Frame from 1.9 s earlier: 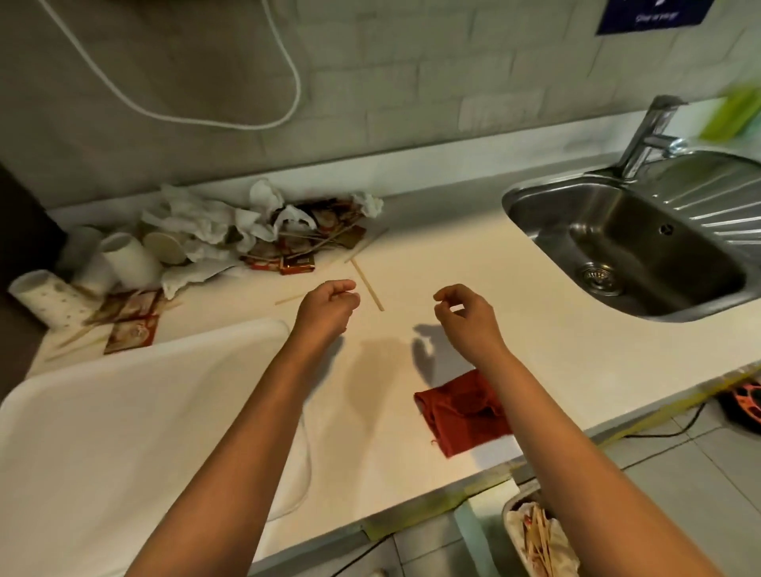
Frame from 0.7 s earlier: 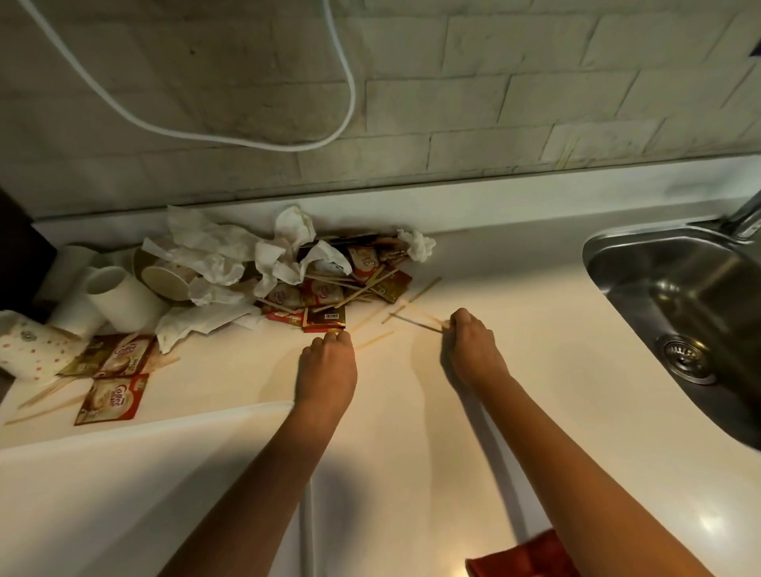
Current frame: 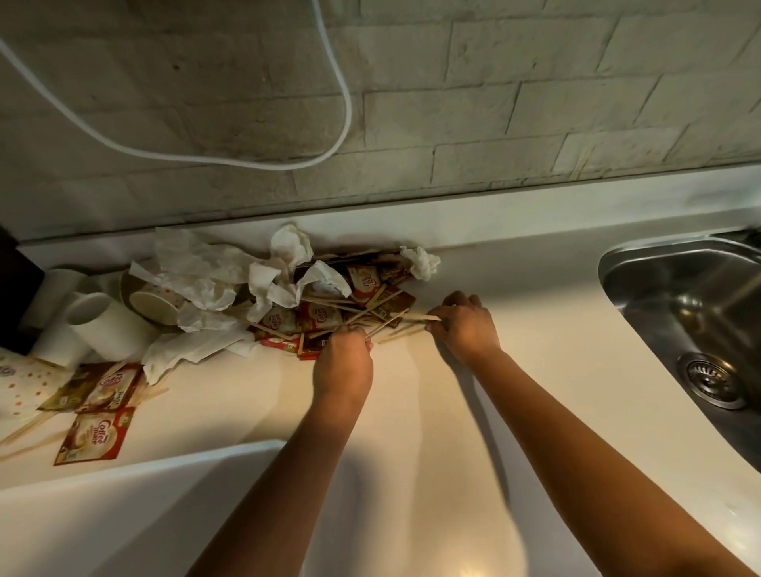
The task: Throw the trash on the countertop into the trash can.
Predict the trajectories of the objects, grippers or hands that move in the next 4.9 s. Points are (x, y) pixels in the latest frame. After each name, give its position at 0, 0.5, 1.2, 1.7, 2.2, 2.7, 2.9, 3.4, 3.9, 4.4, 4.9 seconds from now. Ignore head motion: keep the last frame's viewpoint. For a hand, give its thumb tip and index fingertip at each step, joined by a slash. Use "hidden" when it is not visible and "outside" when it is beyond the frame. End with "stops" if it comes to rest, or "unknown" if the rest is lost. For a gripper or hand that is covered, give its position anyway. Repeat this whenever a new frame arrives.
pair of wooden stirrers: (378, 328) (374, 352) hidden hidden outside hidden hidden hidden hidden hidden hidden
pair of wooden stirrers: (417, 318) (442, 339) (547, 430) outside outside hidden hidden hidden hidden hidden hidden
left hand: (362, 338)/(360, 333) (349, 353)/(351, 343) (421, 512)/(458, 512) outside outside outside outside outside (351, 459)/(364, 443) (368, 321)/(371, 299) (348, 305)/(356, 293)
right hand: (429, 319)/(426, 312) (464, 341)/(465, 338) (596, 501)/(561, 503) outside outside outside outside (548, 574)/(545, 560) (457, 467)/(447, 451) (412, 343)/(409, 327) (399, 315)/(405, 306)

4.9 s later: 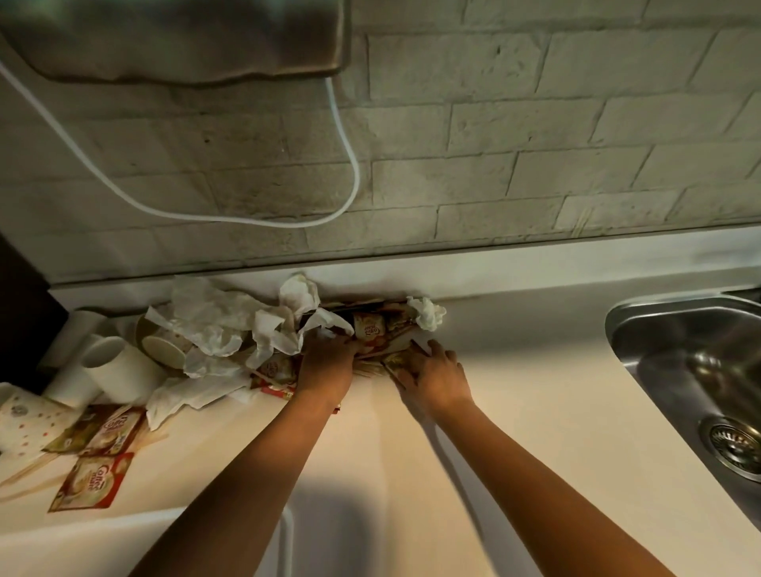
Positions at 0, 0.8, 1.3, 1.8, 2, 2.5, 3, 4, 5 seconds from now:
few wooden stirrers: (371, 355) (373, 370) (392, 335) (391, 366) (425, 435) outside outside hidden hidden
gold foil sachet: (402, 363) (420, 377) (437, 384) (463, 421) (524, 464) outside outside hidden hidden
left hand: (351, 354)/(360, 342) (350, 367)/(371, 355) (374, 352)/(379, 353) (380, 389)/(403, 375) (418, 449)/(443, 442) outside outside outside (285, 542)/(295, 518)
right hand: (401, 368)/(408, 357) (432, 381)/(433, 365) (444, 391)/(446, 378) (477, 425)/(469, 417) (544, 467)/(531, 447) outside outside outside outside

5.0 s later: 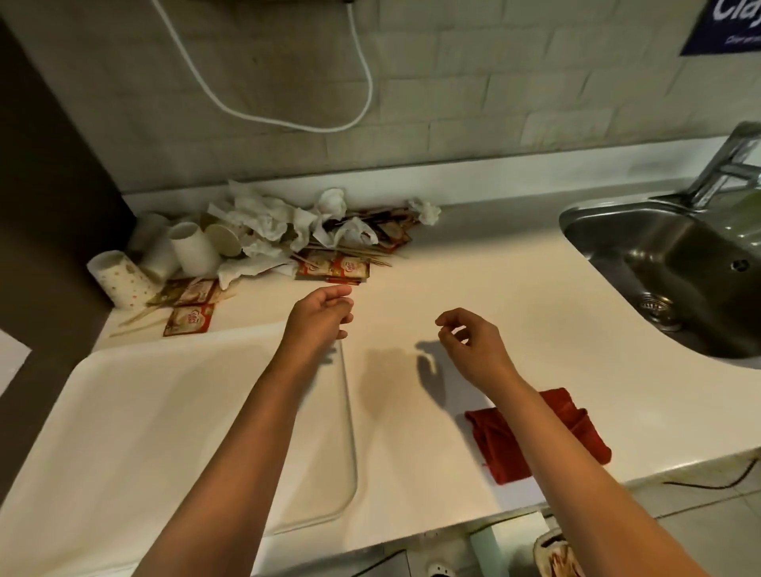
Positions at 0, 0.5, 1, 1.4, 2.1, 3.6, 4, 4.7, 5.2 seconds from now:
double creamer sachet strip: (333, 267) (333, 267) (334, 272) (335, 243) (319, 228) (534, 398) outside hidden hidden
bundle of wooden stirrers: (357, 253) (357, 253) (357, 257) (357, 258) (380, 261) (604, 344) (682, 533) outside outside
left hand: (348, 301)/(353, 288) (322, 282)/(332, 263) (335, 277)/(342, 258) (329, 240)/(330, 246) (309, 214)/(320, 213) (520, 371)/(543, 375) outside outside (687, 468)/(704, 460)
right hand: (446, 330)/(435, 327) (396, 269)/(385, 261) (364, 260)/(359, 241) (363, 259)/(366, 238) (401, 272)/(397, 265) (644, 397)/(629, 403) outside outside (741, 421)/(746, 405)

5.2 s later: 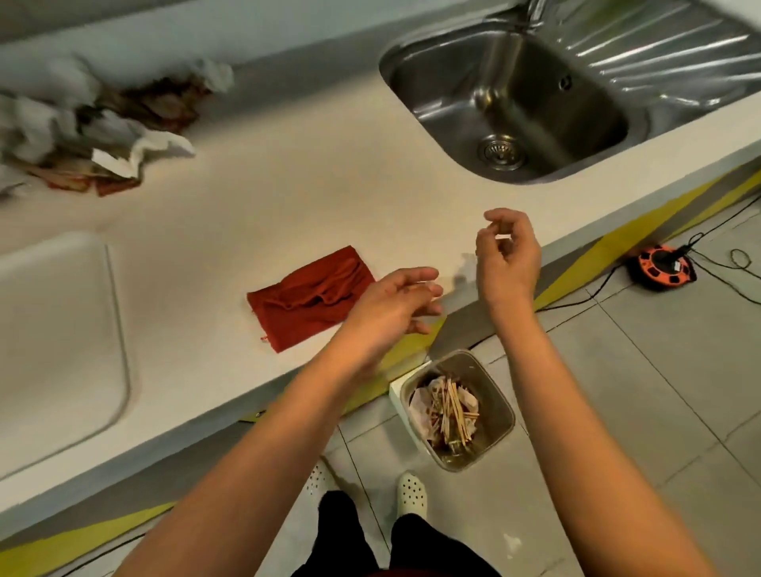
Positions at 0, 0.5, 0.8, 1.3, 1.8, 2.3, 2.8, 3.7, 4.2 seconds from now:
small white tissue: (143, 150) (143, 150) (143, 150) (143, 153) (162, 157) (193, 128) (187, 131) (172, 112) (238, 186)
few wooden stirrers: hidden hidden (64, 177) (64, 177) (64, 177) (91, 177) (83, 178) (52, 61) (174, 223)
left hand: (429, 288)/(440, 277) (105, 196)/(108, 184) (74, 193)/(82, 180) (124, 192)/(131, 192) (86, 186)/(103, 178) (68, 178)/(74, 166) (57, 178)/(68, 169) (54, 74)/(90, 96) (177, 219)/(192, 211)
right hand: (485, 233)/(485, 215) (262, 193)/(248, 185) (220, 188)/(207, 181) (154, 149)/(138, 127) (164, 150)/(161, 146) (203, 135)/(199, 131) (197, 140)/(194, 135) (168, 128)/(181, 133) (268, 220)/(250, 169)

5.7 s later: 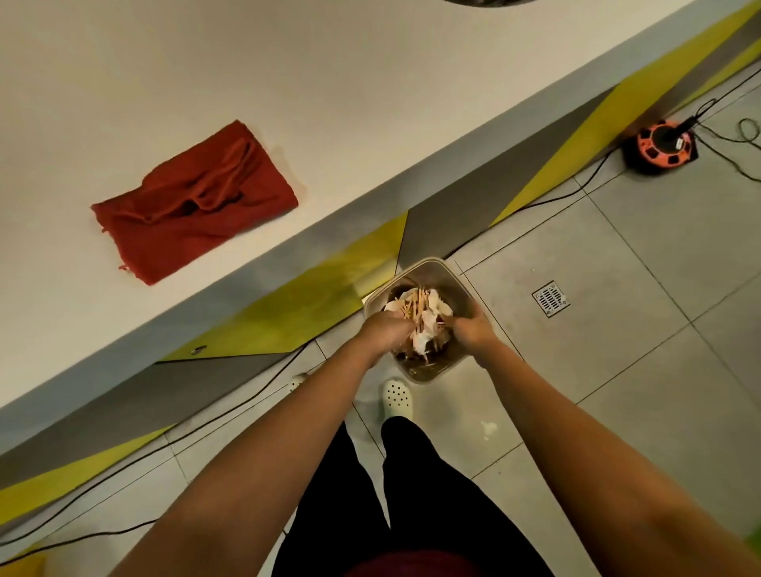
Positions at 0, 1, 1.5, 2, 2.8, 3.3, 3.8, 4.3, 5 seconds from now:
red and cream creamer sachet: outside outside outside outside outside outside (6, 101) (391, 312) hidden
gold and red sachet: outside outside outside outside outside outside (88, 67) (475, 294) hidden
left hand: (416, 322)/(418, 323) outside outside outside outside outside outside (382, 328)/(389, 312) (288, 192)/(296, 159)
right hand: (445, 319)/(458, 308) (20, 18)/outside outside outside outside outside (136, 75)/(63, 3) (471, 301)/(484, 273) (382, 189)/(372, 162)

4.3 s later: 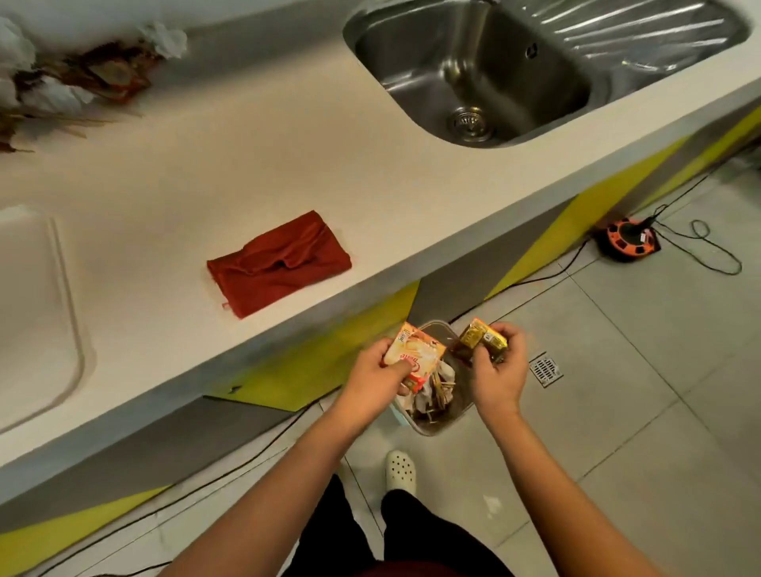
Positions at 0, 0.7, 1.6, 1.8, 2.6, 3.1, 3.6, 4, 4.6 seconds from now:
small white paper packet: hidden hidden outside outside (31, 125) (21, 124) outside (97, 173) (400, 343)
red and cream creamer sachet: (115, 74) (115, 74) (115, 74) (115, 74) (132, 80) (129, 79) (99, 80) (195, 166) (472, 319)
left hand: (408, 366)/(414, 353) (363, 258)/(372, 239) outside outside (50, 127)/(16, 122) (29, 129)/(21, 123) (14, 93)/(16, 87) (131, 185)/(126, 163) (397, 355)/(406, 333)
right hand: (477, 349)/(487, 326) (417, 260)/(413, 242) (143, 181)/(125, 172) (151, 163)/(134, 155) (114, 76)/(146, 69) (131, 68)/(136, 66) (108, 79)/(90, 66) (208, 164)/(184, 150) (480, 322)/(481, 304)

